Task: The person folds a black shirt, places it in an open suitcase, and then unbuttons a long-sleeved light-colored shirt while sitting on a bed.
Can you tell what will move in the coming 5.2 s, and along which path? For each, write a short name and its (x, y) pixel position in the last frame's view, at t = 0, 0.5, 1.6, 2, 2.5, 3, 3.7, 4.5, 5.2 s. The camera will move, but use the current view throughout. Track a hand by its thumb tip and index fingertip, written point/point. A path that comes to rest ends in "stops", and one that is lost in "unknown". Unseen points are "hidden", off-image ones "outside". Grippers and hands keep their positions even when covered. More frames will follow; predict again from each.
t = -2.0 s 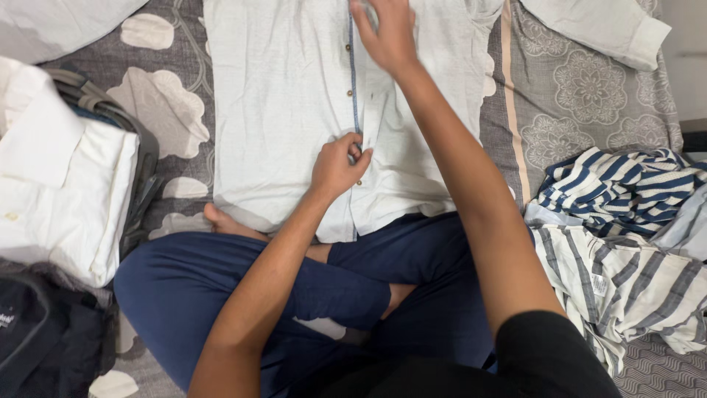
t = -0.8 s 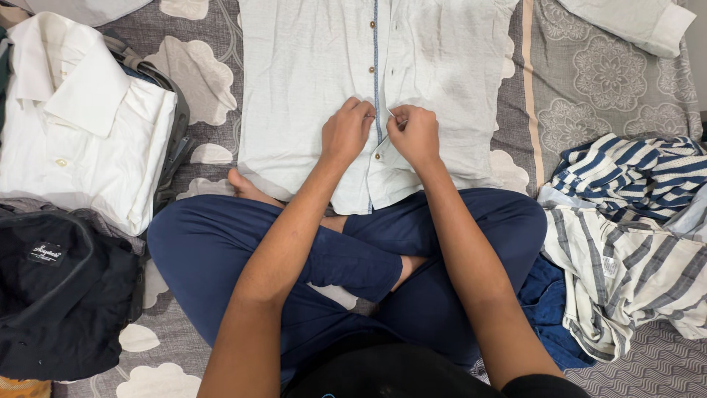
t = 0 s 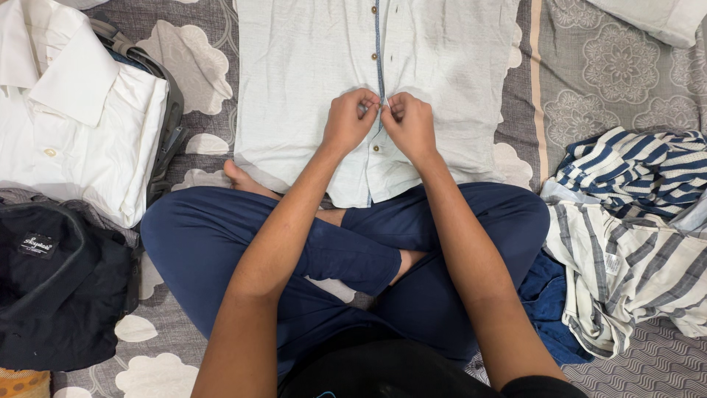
left hand: (375, 106)/(377, 101) (374, 105)/(375, 101) (376, 97)/(374, 98) (375, 97)/(373, 99) (375, 98)/(373, 100) (378, 104)/(374, 98) (376, 103)/(373, 96) (374, 105)/(372, 95) (368, 104)/(362, 96)
right hand: (384, 108)/(388, 107) (383, 104)/(383, 106) (378, 108)/(381, 108) (378, 109)/(382, 110) (376, 110)/(383, 111) (376, 108)/(382, 111) (381, 104)/(384, 111) (380, 105)/(382, 110) (611, 19)/(625, 11)

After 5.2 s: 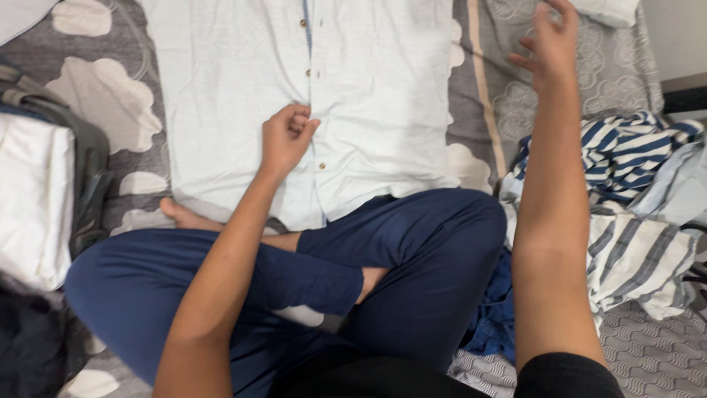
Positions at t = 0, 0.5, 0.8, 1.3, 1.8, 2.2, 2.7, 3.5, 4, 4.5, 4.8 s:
right hand: (541, 13)/(555, 3) (669, 2)/(666, 4) (703, 16)/outside (562, 75)/(595, 52) (325, 122)/(331, 118) (322, 117)/(327, 117) (326, 120)/(328, 121) (325, 121)/(328, 121) (325, 120)/(326, 120) (320, 123)/(324, 119) (320, 127)/(323, 121)

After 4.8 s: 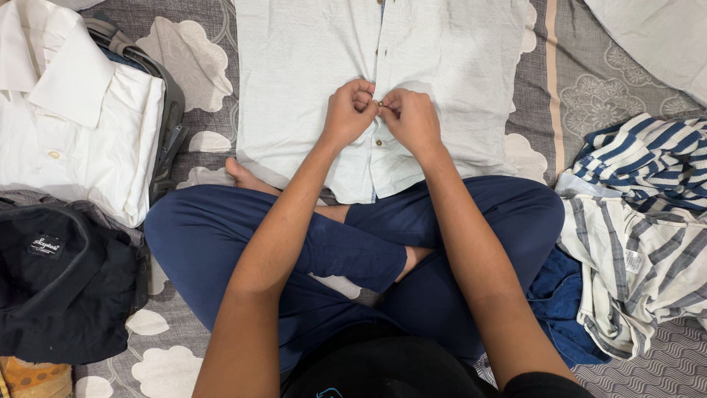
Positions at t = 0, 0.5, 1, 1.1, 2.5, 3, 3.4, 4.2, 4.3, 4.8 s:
left hand: (374, 101)/(373, 91) (378, 103)/(374, 98) (376, 108)/(373, 101) (377, 109)/(373, 99) (298, 94)/(283, 71) (250, 87)/(222, 51) (243, 91)/(221, 56) (390, 95)/(375, 85) (394, 107)/(373, 101) (384, 142)/(370, 104)
right hand: (381, 109)/(385, 104) (382, 112)/(387, 107) (382, 115)/(387, 116) (382, 115)/(387, 115) (511, 94)/(521, 87) (498, 103)/(509, 103) (508, 106)/(517, 111) (436, 71)/(449, 65) (416, 73)/(425, 68) (396, 74)/(402, 73)

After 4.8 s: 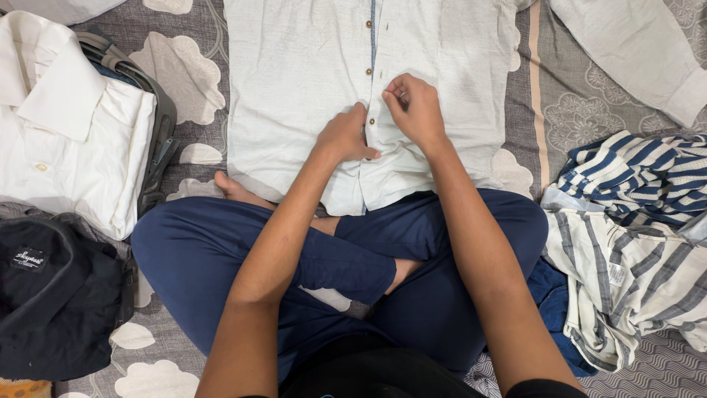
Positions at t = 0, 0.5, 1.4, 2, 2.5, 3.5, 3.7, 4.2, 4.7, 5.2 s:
light gray long-sleeved button-up shirt: (370, 72) (368, 73) (370, 78) (369, 93) (366, 90) stops
left hand: (376, 158)/(361, 121) (373, 159)/(360, 107) (367, 175)/(368, 114) (364, 188)/(368, 128) (369, 138)/(357, 107) (367, 89)/(365, 91) stops
right hand: (385, 93)/(391, 92) (362, 100)/(385, 91) (379, 100)/(384, 87) (364, 103)/(384, 95) (377, 96)/(382, 93) (380, 91)/(389, 91) (377, 92)/(386, 91) (378, 91)/(383, 92) (380, 91)/(383, 91) (380, 91)/(377, 89)

